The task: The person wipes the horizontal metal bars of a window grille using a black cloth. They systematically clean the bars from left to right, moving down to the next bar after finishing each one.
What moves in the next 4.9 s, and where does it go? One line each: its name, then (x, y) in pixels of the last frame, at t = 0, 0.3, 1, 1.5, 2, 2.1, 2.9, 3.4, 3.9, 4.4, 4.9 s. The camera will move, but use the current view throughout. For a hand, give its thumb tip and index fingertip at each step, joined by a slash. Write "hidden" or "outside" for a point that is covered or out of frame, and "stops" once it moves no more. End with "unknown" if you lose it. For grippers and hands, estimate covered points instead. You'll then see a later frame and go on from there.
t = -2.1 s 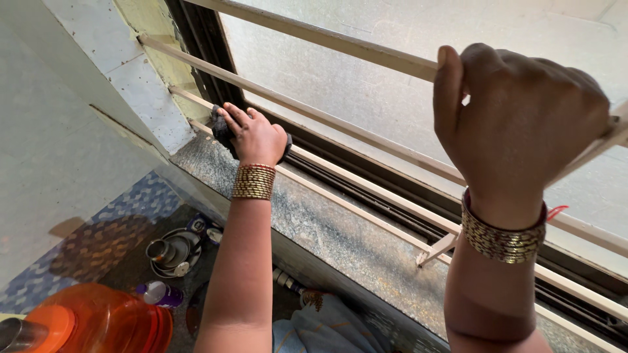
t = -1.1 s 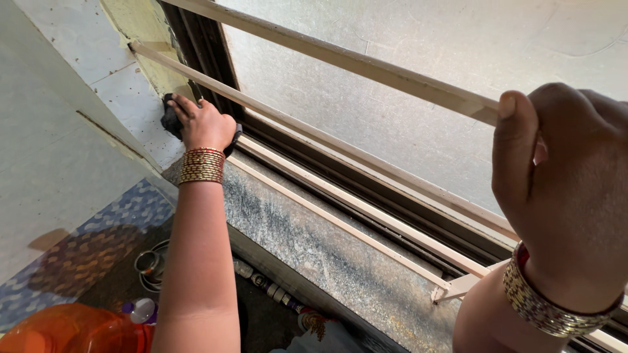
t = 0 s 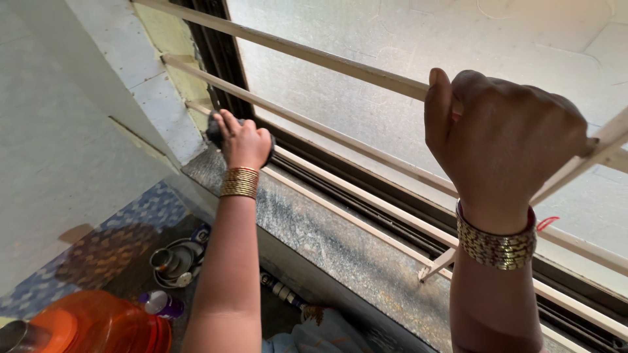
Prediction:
black cloth: (230, 133) (263, 149) (351, 194) (416, 225) (404, 250) (403, 250) (364, 228) (337, 220) (316, 208) (313, 207) (277, 188)
left hand: (255, 127)/(250, 133) (289, 140)/(280, 146) (395, 192)/(385, 182) (467, 252)/(470, 224) (428, 275)/(438, 247) (430, 270)/(435, 242) (397, 243)/(394, 227) (368, 217)/(361, 210) (348, 203)/(333, 194) (345, 198)/(327, 189) (307, 183)/(283, 168)
right hand: (444, 74)/(472, 135) (443, 65)/(475, 129) (456, 65)/(483, 120) (459, 71)/(483, 123) (457, 75)/(479, 125) (455, 75)/(477, 125) (459, 74)/(484, 129) (459, 78)/(480, 129) (461, 77)/(479, 127) (462, 88)/(476, 124) (460, 96)/(478, 130)

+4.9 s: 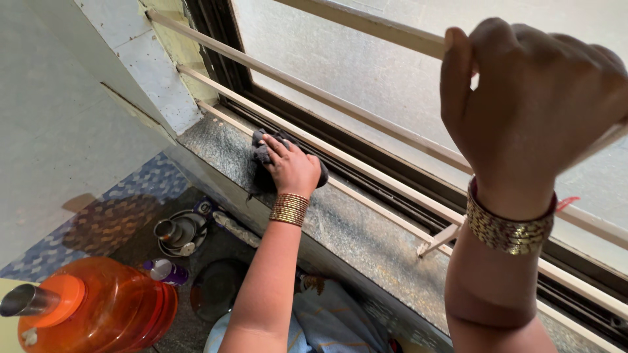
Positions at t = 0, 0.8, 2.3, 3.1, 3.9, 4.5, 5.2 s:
black cloth: (273, 159) (237, 133) (212, 116) (218, 121) (217, 119) (262, 146) (333, 183)
left hand: (305, 154)/(280, 137) (265, 128)/(238, 108) (237, 113)/(213, 100) (246, 119)/(219, 110) (239, 117)/(224, 111) (288, 142)/(279, 147) (368, 180)/(362, 186)
right hand: (476, 49)/(493, 91) (483, 57)/(488, 84) (500, 71)/(502, 98) (488, 84)/(499, 53) (475, 42)/(489, 79) (482, 32)/(502, 83) (472, 12)/(501, 81)

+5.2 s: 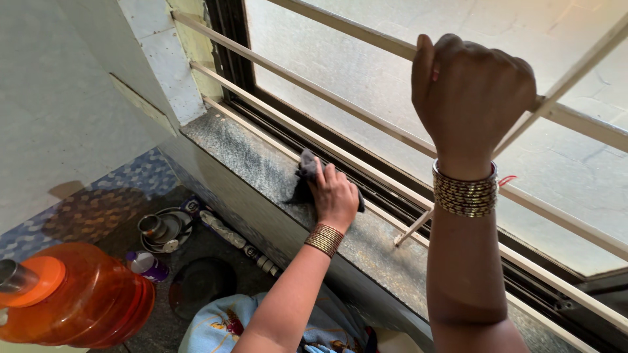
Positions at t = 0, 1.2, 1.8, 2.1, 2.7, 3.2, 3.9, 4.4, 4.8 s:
black cloth: (315, 179) (411, 241) (412, 205) (403, 200) (378, 187) (349, 172) (341, 165) (352, 172) (267, 145)
left hand: (347, 178)/(341, 184) (410, 226)/(421, 222) (435, 203)/(423, 164) (420, 203)/(426, 194) (435, 208)/(433, 200) (396, 180)/(389, 176) (358, 187)/(373, 157) (356, 170)/(369, 153) (246, 129)/(238, 124)
right hand: (425, 35)/(446, 88) (438, 45)/(451, 88) (437, 42)/(453, 87) (437, 44)/(452, 88) (440, 48)/(451, 88) (434, 45)/(451, 85) (438, 39)/(452, 86) (442, 45)/(456, 85) (443, 43)/(455, 89)

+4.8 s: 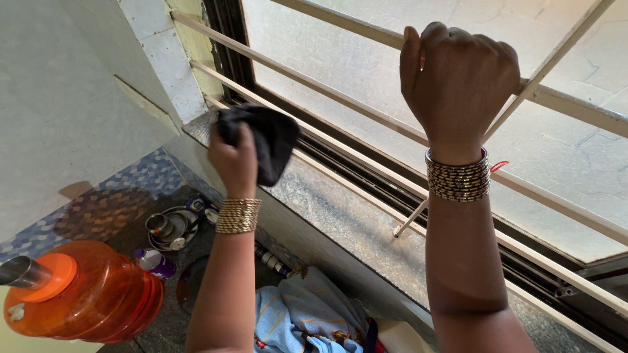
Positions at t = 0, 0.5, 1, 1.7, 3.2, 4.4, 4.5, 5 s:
black cloth: (262, 139) (346, 155) (337, 153) (357, 162) (331, 157) (311, 146) (311, 145) (280, 129)
left hand: (240, 124)/(234, 119) (364, 170)/(360, 147) (381, 163)/(383, 152) (390, 191)/(386, 167) (389, 164)/(374, 164) (358, 144)/(342, 151) (361, 146)/(343, 154) (323, 123)/(307, 138)
right hand: (421, 34)/(435, 78) (419, 35)/(436, 78) (421, 35)/(435, 79) (419, 32)/(434, 77) (425, 34)/(438, 81) (426, 38)/(438, 80) (425, 41)/(440, 79) (423, 47)/(442, 83)

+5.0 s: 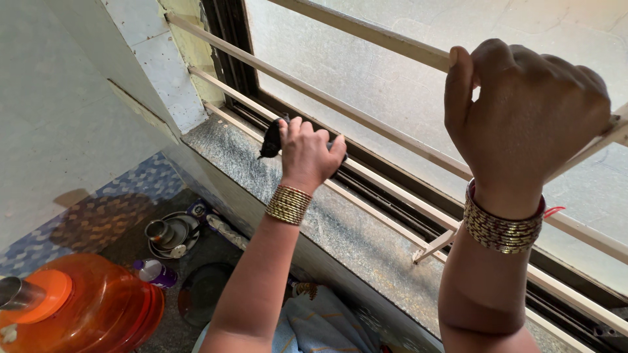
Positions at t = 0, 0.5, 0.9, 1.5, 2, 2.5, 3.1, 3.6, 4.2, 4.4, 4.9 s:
black cloth: (291, 139) (271, 127) (288, 138) (253, 120) (237, 107) (253, 117) (226, 104) (203, 91) (198, 85) (199, 84) (231, 92)
left hand: (340, 133)/(321, 148) (317, 124)/(299, 132) (340, 137)/(315, 140) (298, 113)/(281, 123) (277, 99)/(243, 74) (285, 111)/(251, 92) (251, 97)/(223, 81) (229, 82)/(204, 68) (223, 79)/(217, 87) (223, 76)/(219, 79) (246, 90)/(250, 92)
right hand: (474, 58)/(493, 101) (479, 54)/(494, 98) (480, 62)/(495, 100) (480, 70)/(492, 96) (483, 68)/(492, 94) (484, 65)/(492, 91) (482, 71)/(490, 96) (491, 80)/(494, 96) (474, 64)/(483, 90) (472, 62)/(482, 83) (461, 60)/(476, 82)

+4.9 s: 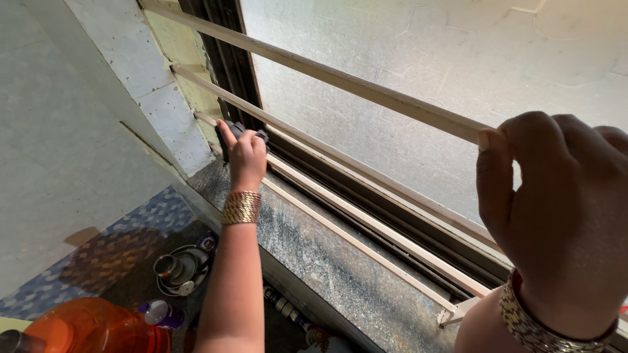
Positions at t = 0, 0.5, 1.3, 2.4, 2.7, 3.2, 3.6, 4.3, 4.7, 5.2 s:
black cloth: (238, 137) (243, 135) (219, 122) (251, 141) (272, 152) (335, 185) (390, 215) (464, 288) (404, 243) (469, 210)
left hand: (254, 135)/(258, 135) (255, 135)/(231, 121) (224, 120)/(208, 121) (251, 135)/(240, 138) (281, 152)/(270, 152) (347, 187)/(327, 176) (408, 220)/(370, 195) (485, 291)/(469, 272) (378, 242)/(392, 210) (494, 222)/(479, 188)
right hand: (489, 131)/(508, 153) (495, 134)/(509, 151) (510, 137)/(518, 149) (494, 115)/(517, 165) (504, 104)/(521, 171) (503, 103)/(523, 173) (512, 105)/(533, 164) (509, 106)/(544, 161) (499, 106)/(542, 154) (496, 108)/(538, 159)

